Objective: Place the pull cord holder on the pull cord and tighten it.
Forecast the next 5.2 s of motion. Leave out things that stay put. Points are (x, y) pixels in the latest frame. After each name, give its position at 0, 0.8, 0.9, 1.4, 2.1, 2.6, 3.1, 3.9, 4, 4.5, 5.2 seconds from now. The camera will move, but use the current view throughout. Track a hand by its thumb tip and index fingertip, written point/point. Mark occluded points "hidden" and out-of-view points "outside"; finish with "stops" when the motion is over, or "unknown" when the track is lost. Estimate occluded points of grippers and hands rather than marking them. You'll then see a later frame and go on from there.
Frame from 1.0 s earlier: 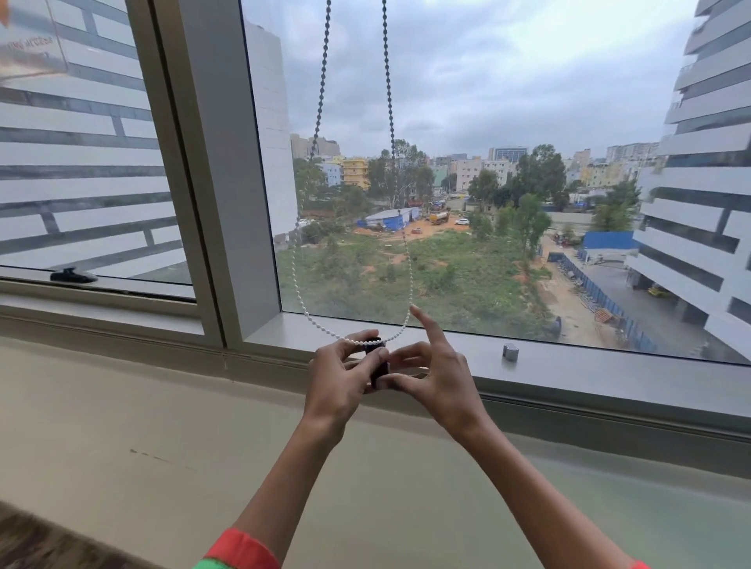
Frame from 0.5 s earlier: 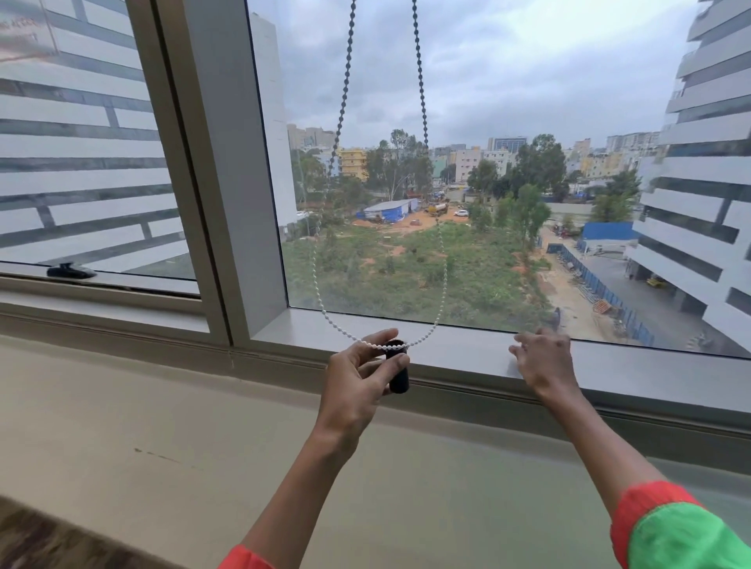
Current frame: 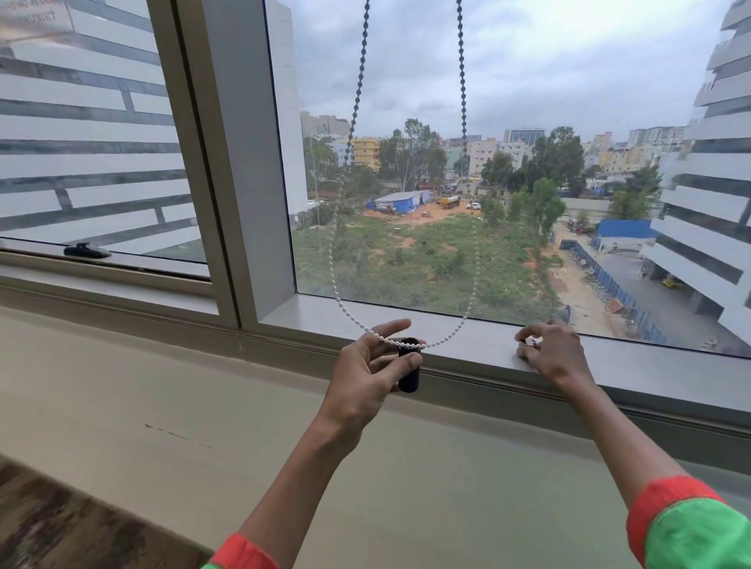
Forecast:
black cord holder body: (408, 366) (419, 367) (420, 364) (416, 375) (408, 402) (416, 403) (417, 412) (413, 424) (415, 423) (424, 422) (415, 434)
silver cord holder cap: (533, 343) (442, 338) (444, 336) (451, 342) (441, 373) (452, 378) (466, 385) (466, 454) (473, 452) (450, 408) (427, 441)
beaded pull cord loop: (469, 188) (436, 194) (395, 195) (435, 190) (444, 203) (426, 203) (486, 204) (455, 199) (461, 199) (422, 201) (448, 211)
left hand: (419, 358)/(414, 323) (438, 363)/(431, 340) (439, 363)/(433, 338) (438, 372)/(429, 349) (434, 397)/(409, 362) (436, 392)/(408, 348) (444, 408)/(410, 366) (437, 422)/(421, 377) (445, 417)/(423, 376) (460, 425)/(438, 380) (457, 443)/(431, 402)
right hand: (523, 349)/(518, 341) (453, 351)/(438, 322) (452, 350)/(437, 321) (446, 351)/(434, 328) (431, 372)/(424, 363) (427, 397)/(417, 385) (436, 388)/(433, 374) (434, 455)/(428, 412) (447, 454)/(438, 395) (451, 409)/(431, 376) (431, 424)/(402, 408)

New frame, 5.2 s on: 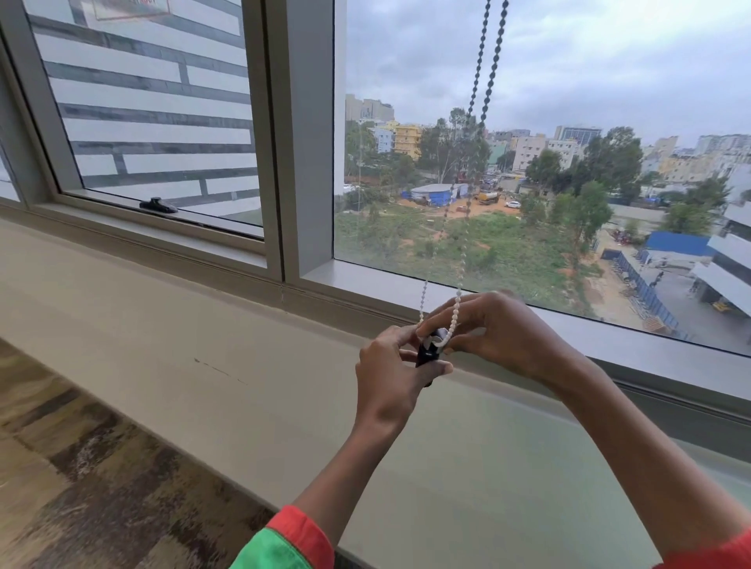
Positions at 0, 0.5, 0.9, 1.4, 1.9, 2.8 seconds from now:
black cord holder body: (426, 358) (414, 351) (422, 344) (425, 340) (428, 339) (441, 390)
silver cord holder cap: (434, 339) (439, 334) (444, 333) (456, 327) (462, 328) (450, 362)
beaded pull cord loop: (472, 182) (456, 183) (459, 183) (464, 182) (452, 180) (489, 191)
left hand: (458, 367)/(442, 335) (439, 359)/(430, 333) (448, 355)/(434, 327) (450, 357)/(442, 326) (451, 356)/(446, 325) (455, 385)/(453, 366)
right hand: (439, 348)/(418, 332) (446, 348)/(429, 325) (449, 342)/(435, 320) (461, 343)/(453, 318) (465, 348)/(457, 314) (457, 370)/(444, 333)

